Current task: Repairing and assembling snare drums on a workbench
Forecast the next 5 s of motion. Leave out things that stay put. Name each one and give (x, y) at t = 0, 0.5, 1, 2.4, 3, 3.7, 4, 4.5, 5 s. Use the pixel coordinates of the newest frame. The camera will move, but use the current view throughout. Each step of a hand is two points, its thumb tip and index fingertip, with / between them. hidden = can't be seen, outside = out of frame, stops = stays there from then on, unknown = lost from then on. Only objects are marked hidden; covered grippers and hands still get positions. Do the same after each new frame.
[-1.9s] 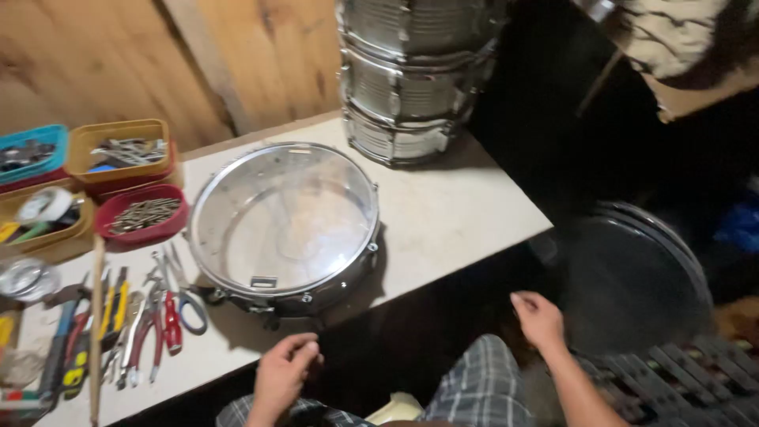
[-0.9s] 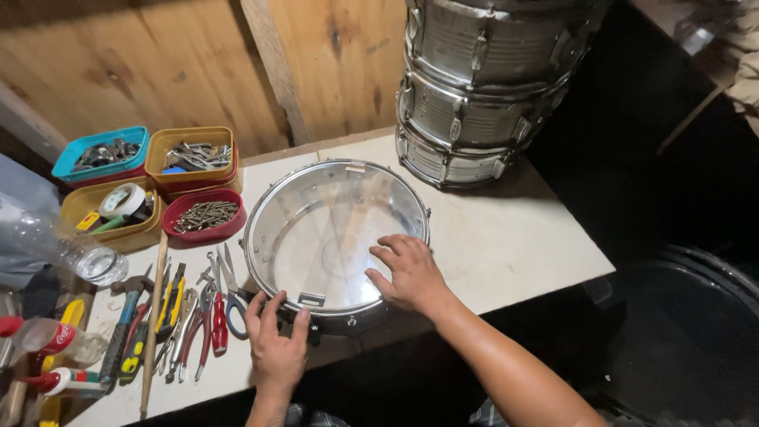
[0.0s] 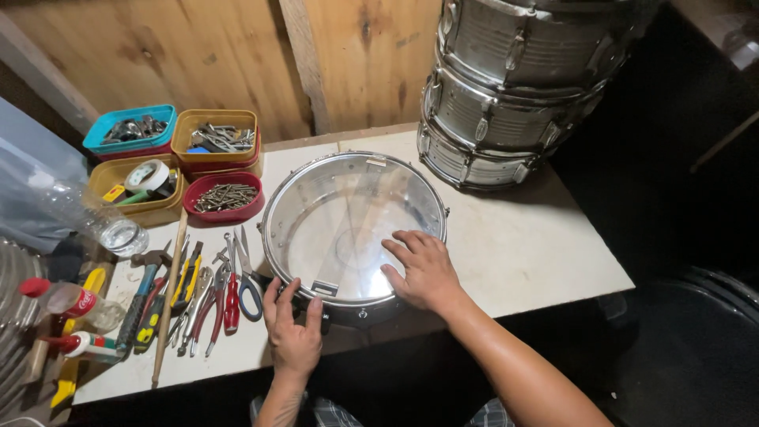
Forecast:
snare drum with clear heads: (355, 235) (367, 235) (399, 232) stops
left hand: (316, 302)/(297, 282) (333, 298)/(297, 278) (345, 297)/(342, 288) (373, 242)/(375, 227) (373, 241)/(372, 224) stops
right hand: (384, 268)/(384, 242) (404, 253)/(402, 237) (428, 238)/(435, 224) (419, 235)/(418, 222) stops

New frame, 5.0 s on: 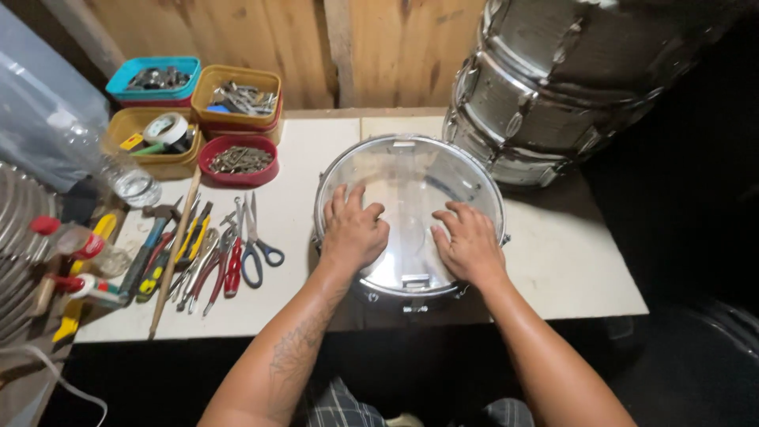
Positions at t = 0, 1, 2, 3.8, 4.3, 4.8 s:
left hand: (380, 223)/(381, 212) (383, 226)/(383, 214) (362, 227)/(356, 210) unknown
right hand: (434, 228)/(436, 216) (434, 227)/(435, 218) (444, 244)/(443, 228) (446, 270)/(444, 224) (448, 270)/(445, 224) (453, 271)/(448, 226)

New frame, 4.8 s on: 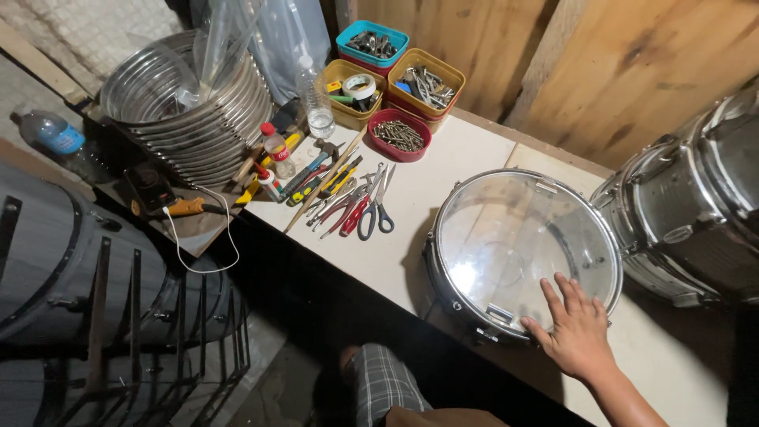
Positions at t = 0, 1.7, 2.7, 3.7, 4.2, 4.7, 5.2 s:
snare drum with clear heads: (525, 257) (515, 268) (513, 232) (513, 193) (521, 179) (527, 166) (501, 185)
wooden drumstick: (325, 180) (360, 202) (410, 140) (432, 66) (448, 54) (385, 175) (373, 185)
left hand: (300, 410)/(291, 407) (352, 242)/(348, 253) (425, 195)/(431, 206) (471, 121)/(482, 125) (485, 111)/(498, 111) (377, 231)/(384, 232) (357, 241)/(363, 245)
right hand: (525, 322)/(544, 282) (614, 289)/(612, 291) (533, 321)/(549, 305) (481, 267)/(502, 257) (493, 242)/(499, 235) (524, 205)/(536, 216) (510, 189)/(534, 195)

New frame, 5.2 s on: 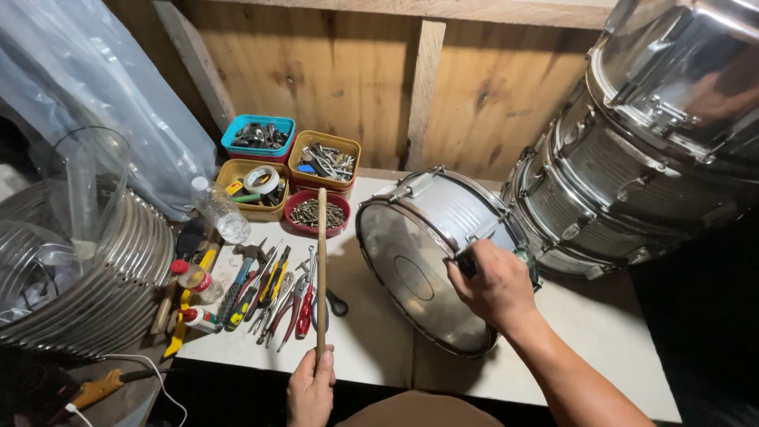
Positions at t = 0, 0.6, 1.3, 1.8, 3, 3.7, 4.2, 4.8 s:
snare drum with clear heads: (444, 261) (439, 269) (456, 278) (453, 281) (454, 284) (454, 284) (455, 284) (459, 288)
wooden drumstick: (321, 291) (341, 302) (360, 308) (290, 258) (382, 305) (381, 312) (317, 263) (387, 326)
left hand: (327, 354)/(333, 351) (326, 367)/(325, 363) (305, 353)/(298, 352) (245, 326)/(228, 312) (346, 353)/(343, 345) (353, 365)/(350, 375) (338, 337)/(332, 331) (355, 374)/(352, 357)
right hand: (452, 262)/(474, 263) (494, 241)/(514, 251) (528, 266)/(546, 276) (525, 278)/(547, 282) (529, 284)/(547, 288) (530, 284)/(546, 290) (531, 284)/(548, 290) (536, 292)/(551, 300)

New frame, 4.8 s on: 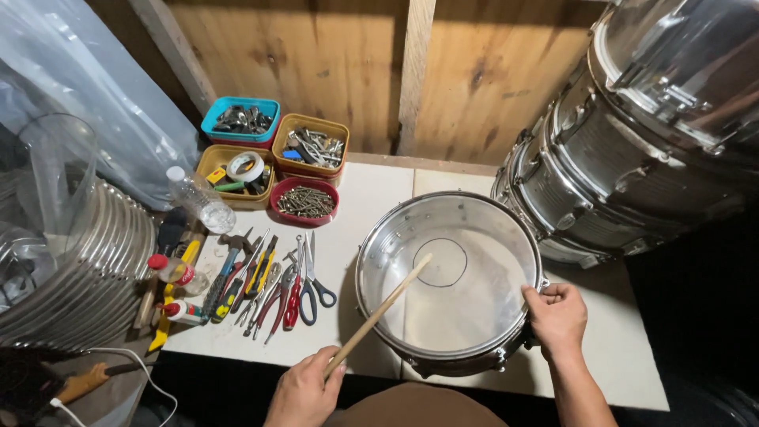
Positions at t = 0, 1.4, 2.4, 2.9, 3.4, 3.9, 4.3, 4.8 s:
snare drum with clear heads: (448, 280) (433, 284) (422, 279) (429, 277) (401, 250) (395, 233) (394, 230) (390, 235)
wooden drumstick: (374, 319) (373, 305) (358, 294) (342, 292) (313, 241) (309, 212) (304, 212) (250, 248)
left hand: (340, 369)/(338, 350) (358, 358)/(353, 351) (360, 350)/(346, 349) (369, 312)/(358, 324) (334, 270)/(322, 282) (324, 237)/(315, 245) (319, 231)/(311, 241) (281, 292)/(273, 293)
right hand: (528, 285)/(542, 293) (511, 305)/(518, 311) (496, 307)/(503, 306) (494, 312)/(504, 298) (459, 292)/(469, 283) (442, 286)/(456, 281) (437, 289)/(448, 283) (550, 270)/(549, 263)

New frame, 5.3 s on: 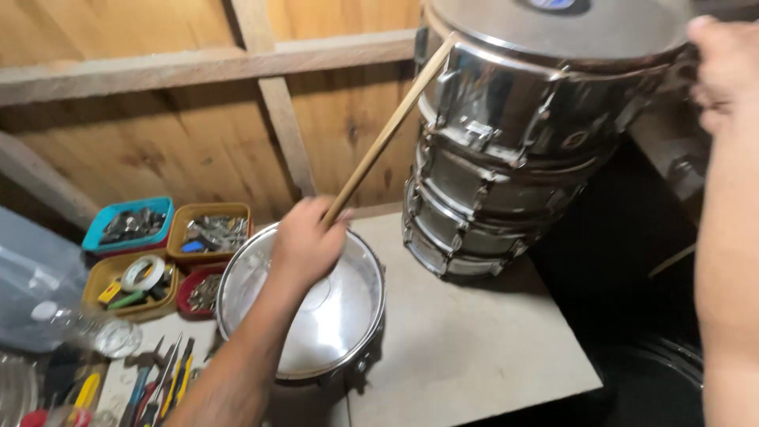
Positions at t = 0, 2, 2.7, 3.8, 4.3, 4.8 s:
wooden drumstick: (374, 152) (483, 320) (387, 371) (314, 363) (273, 317) (293, 374)
chrome snare drum with blue logo: (551, 65) outside (518, 386) stops
left hand: (344, 215)/(334, 231) (506, 419)/(493, 425) (418, 408)/(397, 423) (278, 416)/(271, 403) (237, 398)/(230, 378) outside/(263, 404)
right hand: (694, 22)/(698, 33) outside outside outside outside outside

